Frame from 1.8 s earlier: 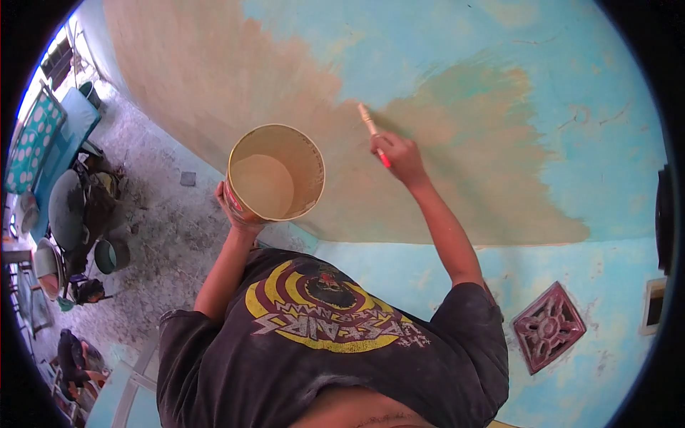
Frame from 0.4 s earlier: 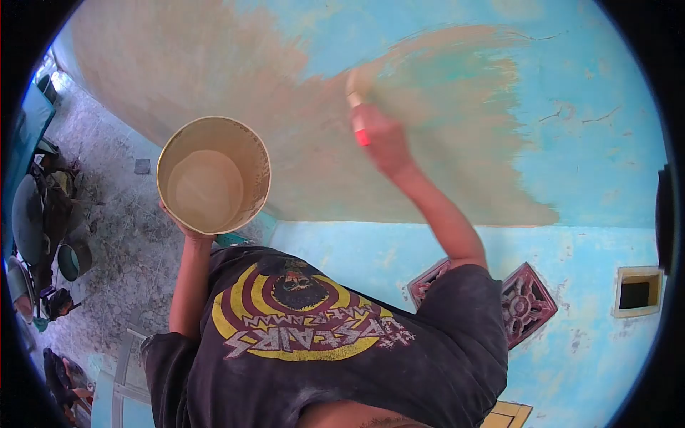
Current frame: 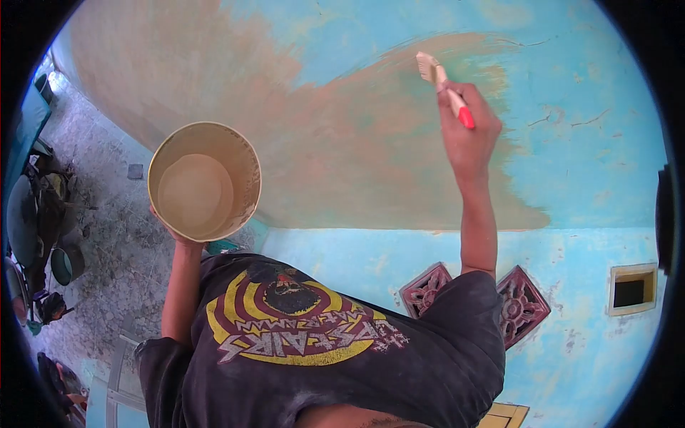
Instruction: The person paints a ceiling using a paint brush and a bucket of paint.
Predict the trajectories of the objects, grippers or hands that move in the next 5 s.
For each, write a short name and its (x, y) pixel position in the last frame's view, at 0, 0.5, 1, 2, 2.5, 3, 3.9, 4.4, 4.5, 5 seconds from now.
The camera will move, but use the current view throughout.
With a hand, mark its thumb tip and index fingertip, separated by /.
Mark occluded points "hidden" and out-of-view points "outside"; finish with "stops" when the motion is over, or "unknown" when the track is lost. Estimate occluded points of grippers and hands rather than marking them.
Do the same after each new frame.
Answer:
gold paint bucket: hidden (210, 182) (204, 182) hidden hidden hidden (131, 227) (137, 218) (142, 220) (150, 229)
paint brush with red-tipped handle: (446, 89) (507, 77) (326, 96) (427, 40) (324, 92) (517, 54) (428, 24) (586, 26) (594, 32) (309, 88)
right hand: (442, 90)/(446, 87) (494, 85)/(497, 80) (322, 95)/(323, 92) (428, 42)/(430, 31) (322, 103)/(322, 102) (505, 53)/(509, 42) (409, 39)/(408, 19) unknown

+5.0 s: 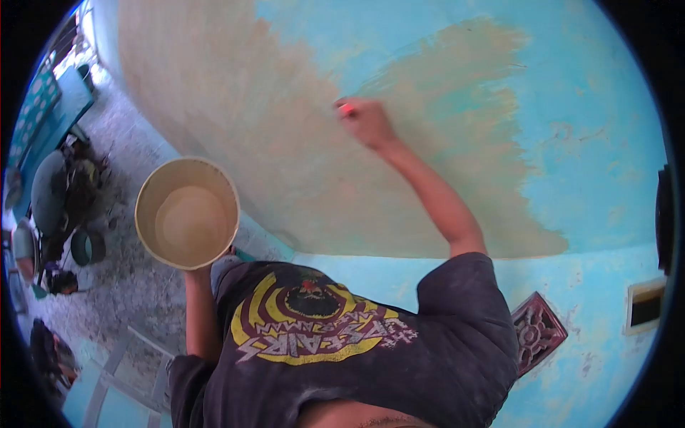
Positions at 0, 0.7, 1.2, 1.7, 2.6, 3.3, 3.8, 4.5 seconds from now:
gold paint bucket: (187, 213) (245, 195) (273, 192) (276, 184) (265, 181) (255, 183) (245, 181) (235, 182)
paint brush with red-tipped handle: (345, 108) (257, 192) (332, 183) (352, 180) (339, 176) (355, 144) (374, 97) (320, 122)
left hand: (160, 233)/(182, 196) (196, 203)/(225, 178) (214, 189)/(246, 170) (220, 180)/(250, 164) (209, 181)/(238, 163) (199, 186)/(227, 166) (189, 193)/(215, 169) (183, 200)/(205, 176)
right hand: (346, 112)/(342, 110) (262, 198)/(264, 192) (326, 189)/(327, 180) (345, 183)/(350, 175) (336, 179)/(340, 172) (362, 142)/(362, 140) (374, 102)/(375, 97) (320, 125)/(320, 118)

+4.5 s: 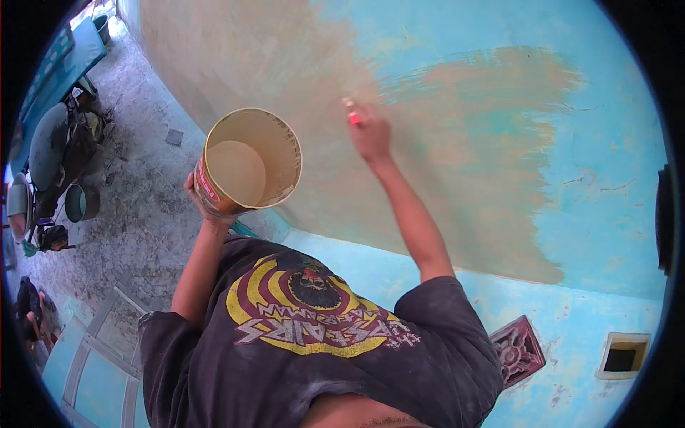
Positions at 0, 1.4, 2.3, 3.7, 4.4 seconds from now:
gold paint bucket: (249, 160) (252, 160) (252, 152) (261, 147) (267, 149)
paint brush with red-tipped handle: (351, 110) (357, 111) (484, 67) (589, 158) (579, 171)
left hand: (190, 173)/(218, 149) (195, 170)/(220, 147) (195, 163)/(226, 138) (209, 153)/(240, 133) (217, 151)/(250, 135)
right hand: (350, 113)/(351, 106) (356, 116)/(354, 110) (482, 67)/(480, 63) (589, 159)/(593, 151) (572, 170)/(577, 164)

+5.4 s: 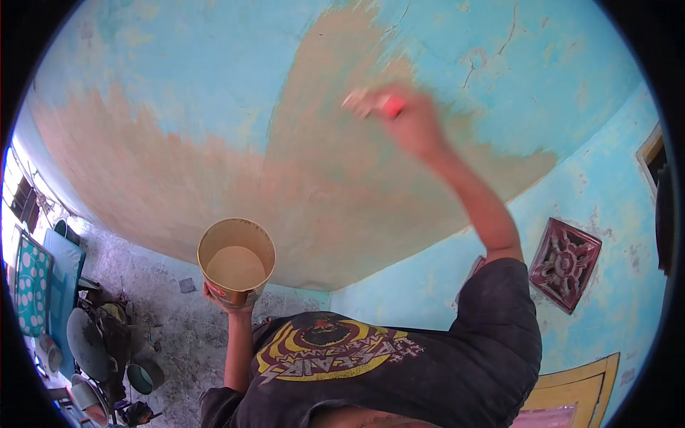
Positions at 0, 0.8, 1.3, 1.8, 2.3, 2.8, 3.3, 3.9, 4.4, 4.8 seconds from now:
gold paint bucket: (237, 260) (233, 259) (232, 261) (234, 257) (232, 261) (231, 259) (234, 255) (288, 250) (329, 252) (356, 241)
paint brush with red-tipped handle: (372, 104) outside (423, 17) (346, 142) (416, 12) outside (320, 170) (308, 249) (399, 237) (440, 246)
left hand: (203, 284)/(216, 259) (201, 284)/(214, 259) (202, 287)/(211, 263) (202, 282)/(213, 258) (200, 283)/(212, 260) (201, 285)/(213, 261) (234, 284)/(215, 256) (256, 248)/(282, 235) (296, 241)/(323, 235) (324, 233)/(350, 229)
right hand: (372, 110)/(369, 103) outside (432, 19)/(425, 12) (354, 143)/(358, 139) (418, 22)/(409, 15) outside (327, 181)/(328, 174) (315, 251)/(315, 253) (393, 241)/(394, 236) (440, 244)/(442, 244)

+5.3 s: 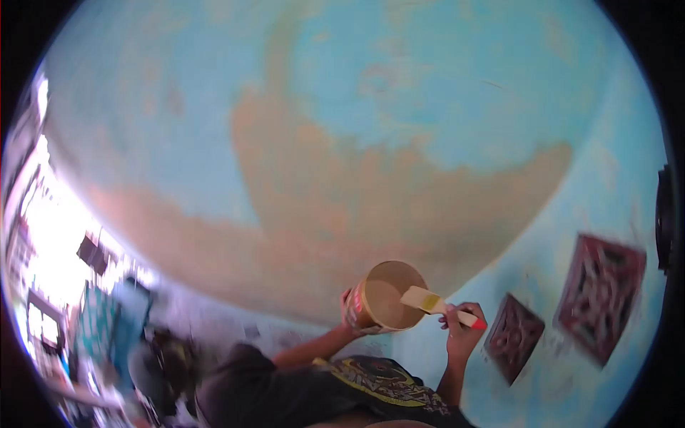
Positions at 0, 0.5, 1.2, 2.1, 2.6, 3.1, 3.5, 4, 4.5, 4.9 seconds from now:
gold paint bucket: (386, 296) (388, 302) (379, 286) (369, 295) (361, 299) (367, 298) (371, 297) (376, 301) stops
paint brush with red-tipped handle: (443, 308) (448, 309) (473, 289) (558, 174) (539, 213) (568, 190) (588, 171) (549, 208) (549, 199) (560, 183)
left hand: (347, 288)/(376, 284) (345, 293)/(376, 285) (345, 281)/(374, 270) (343, 293)/(376, 284) (338, 299)/(370, 287) unknown
right hand: (450, 306)/(456, 310) (456, 306)/(464, 309) (483, 287)/(487, 300) (566, 166)/(570, 182) (548, 205)/(549, 217) unknown

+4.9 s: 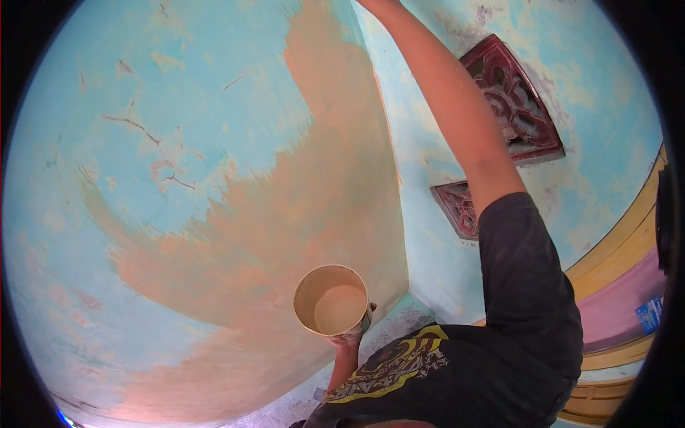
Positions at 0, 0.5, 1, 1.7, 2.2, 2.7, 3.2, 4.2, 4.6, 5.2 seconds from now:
gold paint bucket: (332, 302) (326, 298) (328, 301) (362, 293) (358, 292) (358, 298) (347, 278) (338, 261) (339, 253) (342, 251)
paint brush with red-tipped handle: (356, 75) (347, 49) (353, 149) (358, 296) (361, 306) (346, 296) (360, 251) (386, 229) (402, 226) (404, 230)
left hand: (318, 318)/(332, 289) (332, 314)/(334, 285) (309, 298)/(332, 275) (320, 303)/(340, 279) (315, 305)/(338, 280) (315, 307)/(338, 282) (305, 293)/(322, 267) (300, 282)/(320, 258) (303, 272)/(324, 248) (305, 271)/(330, 245)
right hand: outside (345, 32)/(353, 29) (354, 87)/(360, 85) (359, 297)/(359, 292) (364, 300)/(362, 298) (345, 297)/(346, 294) (359, 260)/(360, 251) (387, 222)/(390, 224) (403, 220)/(413, 224) (406, 223)/(415, 224)

